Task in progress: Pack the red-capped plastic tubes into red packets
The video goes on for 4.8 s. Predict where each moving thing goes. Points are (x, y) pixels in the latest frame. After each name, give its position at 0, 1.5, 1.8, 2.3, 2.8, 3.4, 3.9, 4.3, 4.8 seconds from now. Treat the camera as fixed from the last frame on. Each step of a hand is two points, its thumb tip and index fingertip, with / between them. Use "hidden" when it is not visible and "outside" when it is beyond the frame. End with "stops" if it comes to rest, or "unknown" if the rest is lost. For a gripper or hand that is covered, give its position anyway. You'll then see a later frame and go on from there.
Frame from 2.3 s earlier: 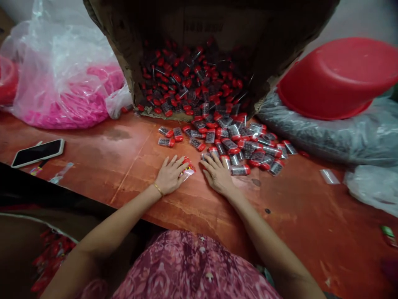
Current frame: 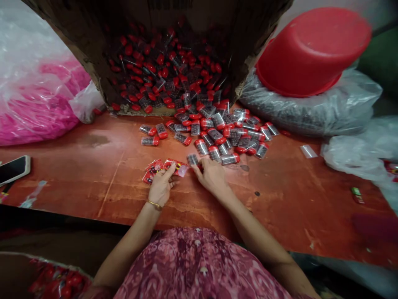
red printed packet: (176, 168) (181, 173) (181, 170) (184, 165) (185, 162) (135, 157) (80, 163) stops
red printed packet: hidden hidden hidden hidden hidden (158, 174) (159, 173) (168, 168) (186, 156)
red-capped plastic tube: (193, 160) (197, 185) (197, 181) (201, 176) (197, 173) hidden hidden hidden hidden
left hand: (178, 164)/(176, 169) (187, 168)/(185, 171) (188, 171)/(184, 170) (195, 171)/(192, 170) (195, 165)/(195, 169) (140, 157)/(146, 159) (163, 172)/(161, 167) (168, 163)/(170, 161) (178, 161)/(178, 160)
right hand: (194, 164)/(199, 164) (195, 186)/(191, 186) (195, 184)/(191, 182) (194, 175)/(198, 175) (197, 174)/(197, 172) (187, 155)/(193, 149) (201, 168)/(200, 158) (198, 169)/(196, 162) (189, 158)/(190, 171)

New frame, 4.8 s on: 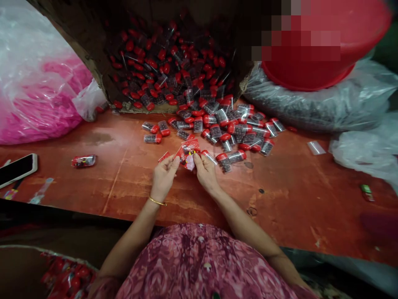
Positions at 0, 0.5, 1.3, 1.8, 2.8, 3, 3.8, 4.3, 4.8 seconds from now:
red printed packet: (189, 153) (189, 155) (183, 158) (193, 163) (190, 166) (182, 167) (185, 158) stops
red-capped plastic tube: (209, 158) (209, 158) (208, 160) (212, 177) (208, 176) (202, 176) (201, 172) stops
left hand: (182, 158)/(181, 157) (180, 160)/(171, 153) (183, 155)/(182, 163) (191, 158)/(191, 168) (197, 166)/(195, 169) (195, 165)/(194, 164) unknown
right hand: (193, 155)/(194, 168) (198, 155)/(202, 168) (208, 161)/(212, 159) (208, 181)/(208, 180) (205, 177)/(204, 176) (197, 179)/(197, 179) (198, 173)/(198, 173) stops

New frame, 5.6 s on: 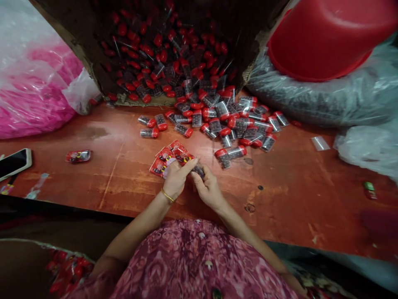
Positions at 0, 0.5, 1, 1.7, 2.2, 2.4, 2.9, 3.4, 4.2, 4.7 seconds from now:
red printed packet: (182, 154) (188, 151) (190, 159) (77, 179) stops
red printed packet: hidden hidden (176, 149) (176, 149) (180, 148) (188, 150) (187, 156) (183, 153) (188, 158) (181, 158)
red-capped plastic tube: (223, 159) (223, 159) (223, 159) (210, 155) (208, 154) (214, 156) (214, 156) (211, 155) (201, 173) (194, 171)
left hand: (198, 158)/(198, 161) (199, 155)/(200, 163) (202, 162)/(203, 173) (155, 149)/(157, 147) (179, 149)/(181, 147) (185, 153)/(186, 148) (191, 159)/(189, 161) (183, 152)/(181, 156) (195, 162)/(193, 162) (197, 161)/(197, 163)
right hand: (193, 172)/(191, 171) (198, 168)/(195, 165) (197, 166)/(203, 171) (211, 160)/(212, 151) (202, 160)/(201, 153) (191, 151)/(189, 154) (194, 160)/(192, 168) (213, 162)/(215, 153) (208, 170)/(201, 174) (201, 168)/(197, 169)

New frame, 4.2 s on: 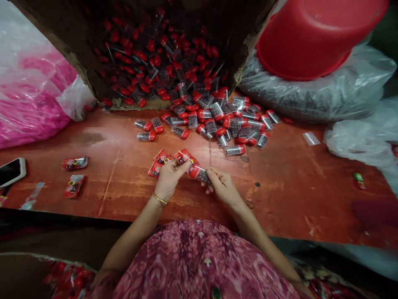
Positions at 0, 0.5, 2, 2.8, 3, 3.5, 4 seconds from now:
red printed packet: (186, 159) (179, 160) (179, 159) (131, 149) stops
left hand: (192, 162)/(190, 163) (195, 162)/(195, 164) (187, 163)/(189, 168) (169, 159)/(162, 155) (167, 159)/(168, 158) (167, 156)/(166, 153) (165, 154)/(167, 152)
right hand: (205, 170)/(199, 174) (198, 168)/(195, 169) (183, 165)/(188, 168) (207, 165)/(208, 153) (206, 165)/(209, 153) (207, 164)/(208, 155) (202, 166)/(200, 162)

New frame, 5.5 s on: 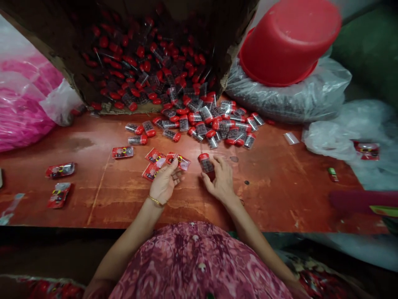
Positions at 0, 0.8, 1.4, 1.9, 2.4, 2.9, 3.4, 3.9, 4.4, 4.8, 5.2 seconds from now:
red printed packet: (178, 161) (187, 167) (187, 160) (182, 158) (177, 156) (178, 163) (81, 180) (76, 183) stops
red printed packet: hidden hidden hidden hidden hidden hidden (157, 158) (160, 157) (168, 155) (173, 161) (176, 166)
red-capped plastic tube: (206, 164) (208, 181) (200, 172) (196, 172) (190, 170) hidden hidden hidden hidden hidden hidden
left hand: (180, 158)/(179, 163) (192, 166)/(190, 171) (194, 167)/(190, 163) (190, 166)/(191, 170) (186, 161)/(185, 166) (187, 166)/(187, 170) (76, 173)/(94, 165) (161, 159)/(159, 155) (164, 156)/(167, 152) (174, 167)/(176, 173) (176, 165)/(178, 167)
right hand: (202, 171)/(206, 160) (209, 182)/(211, 189) (202, 172)/(199, 177) (197, 173)/(193, 176) (190, 173)/(188, 177) (182, 170)/(191, 176) (197, 134)/(199, 127) (200, 160)/(201, 150) (184, 156)/(184, 151) (184, 161)/(179, 164) (187, 163)/(184, 172)

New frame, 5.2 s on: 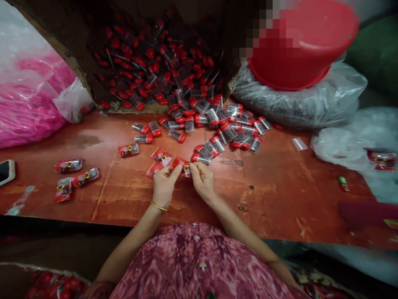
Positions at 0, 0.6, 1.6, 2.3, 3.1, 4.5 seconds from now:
red printed packet: (181, 167) (175, 163) (179, 163) (176, 165) (106, 175) hidden
red printed packet: (162, 156) (162, 156) (162, 156) (162, 156) (129, 158) (99, 192)
red-capped plastic tube: (200, 159) (200, 165) (193, 175) hidden hidden hidden
red-capped plastic tube: (203, 152) (203, 152) (203, 152) (203, 152) (198, 165) (190, 175)
left hand: (181, 165)/(183, 168) (174, 158)/(175, 163) (188, 165)/(183, 165) (185, 169)/(187, 171) (139, 152)/(144, 157) (91, 192)/(101, 194)
right hand: (192, 164)/(189, 173) (205, 159)/(204, 165) (193, 169)/(191, 177) (179, 172)/(191, 174) (196, 169)/(201, 160) (120, 176)/(120, 174)

